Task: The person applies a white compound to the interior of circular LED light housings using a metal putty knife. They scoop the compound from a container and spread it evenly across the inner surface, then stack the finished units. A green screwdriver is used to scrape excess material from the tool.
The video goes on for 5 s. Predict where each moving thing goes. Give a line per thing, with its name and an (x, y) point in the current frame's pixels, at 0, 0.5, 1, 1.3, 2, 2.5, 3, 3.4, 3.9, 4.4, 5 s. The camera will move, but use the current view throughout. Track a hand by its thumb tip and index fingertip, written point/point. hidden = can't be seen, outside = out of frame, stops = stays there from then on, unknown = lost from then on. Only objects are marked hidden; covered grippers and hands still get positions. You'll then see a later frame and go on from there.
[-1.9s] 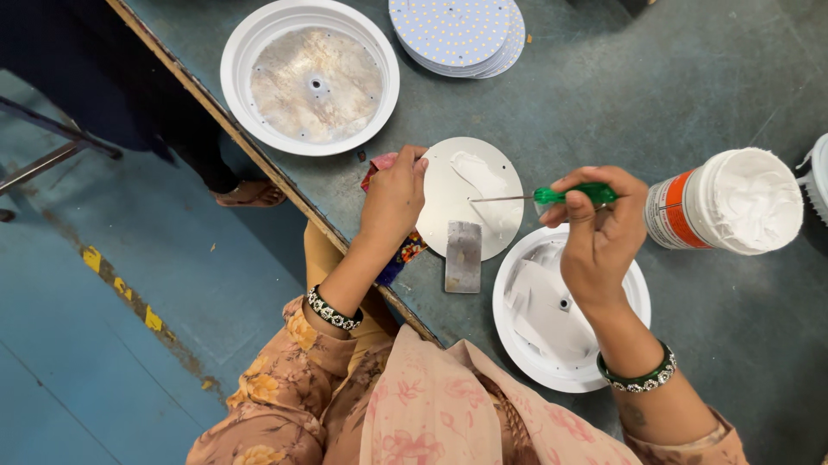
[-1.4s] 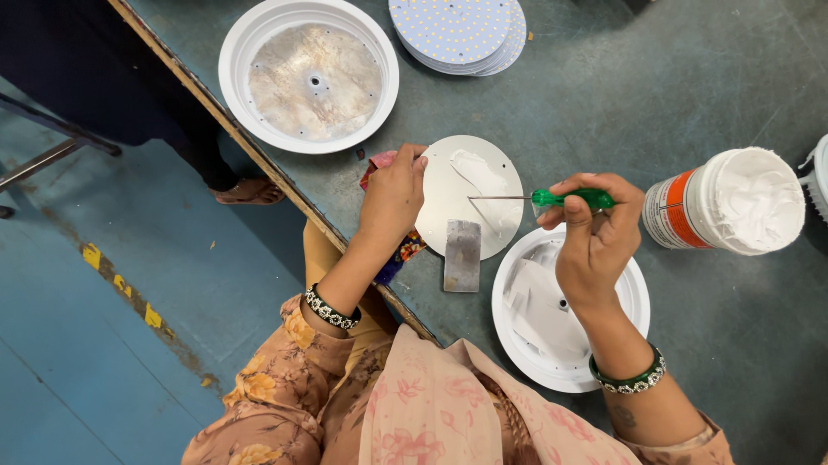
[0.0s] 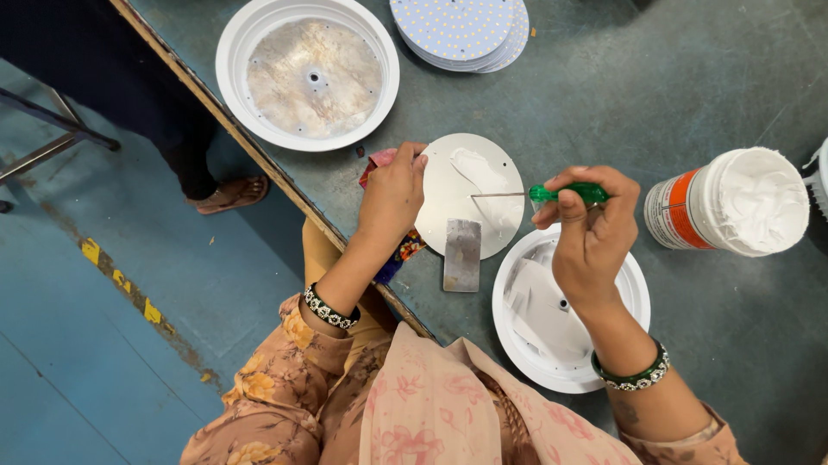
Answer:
green-handled screwdriver: (541, 194) (539, 193) (511, 186) (532, 182) (541, 178) (538, 185) (544, 185) (538, 187) (577, 156) (497, 128) (489, 126)
right hand: (565, 192)/(582, 172) (563, 194)/(581, 173) (523, 171)/(532, 158) (550, 167)/(562, 157) (562, 161)/(585, 149) (568, 171)/(579, 157) (577, 172)/(583, 160) (569, 178)/(573, 165) (611, 155)/(614, 145) (528, 106)/(530, 108) (515, 93)/(519, 94)

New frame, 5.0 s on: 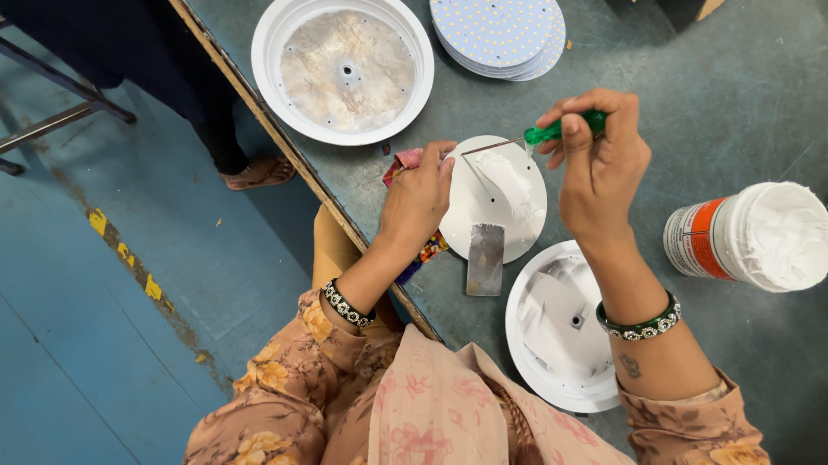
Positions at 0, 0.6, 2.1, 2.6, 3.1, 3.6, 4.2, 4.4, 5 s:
green-handled screwdriver: (536, 136) (526, 126) (536, 132) (532, 134) (524, 132) (521, 143) (621, 239) (611, 241) (609, 240)
right hand: (569, 104)/(572, 106) (540, 97)/(549, 94) (556, 114)/(571, 107) (539, 116)/(567, 118) (535, 131)/(537, 119) (514, 125)/(540, 125) (645, 230)/(655, 231) (629, 231)/(635, 236) (631, 231)/(640, 236)

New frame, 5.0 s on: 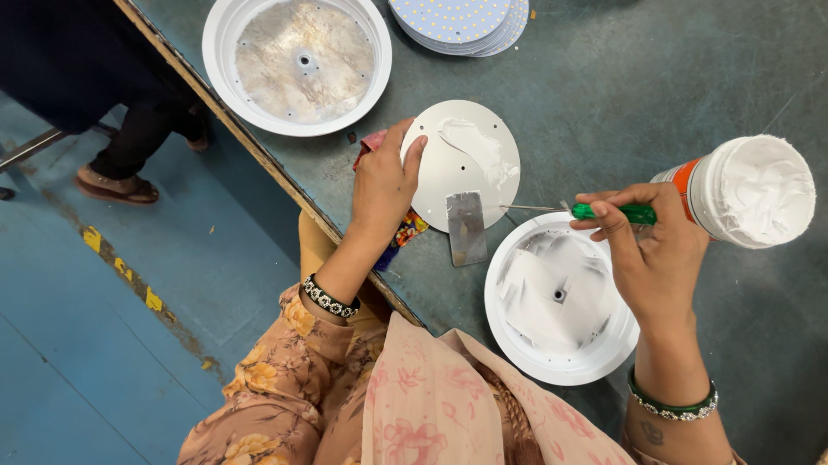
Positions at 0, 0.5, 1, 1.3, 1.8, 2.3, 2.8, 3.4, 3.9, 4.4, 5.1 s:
green-handled screwdriver: (582, 211) (575, 212) (574, 202) (578, 194) (574, 208) (580, 206) (589, 192) (492, 212) (477, 227) (474, 220) (667, 175)
right hand: (602, 199)/(612, 203) (590, 200)/(605, 206) (596, 186)/(616, 187) (603, 185)/(621, 187) (594, 196)/(607, 196) (594, 194)/(609, 193) (602, 181)/(620, 180) (510, 205)/(522, 197) (491, 232)/(504, 222) (478, 213)/(493, 205) (702, 173)/(717, 177)

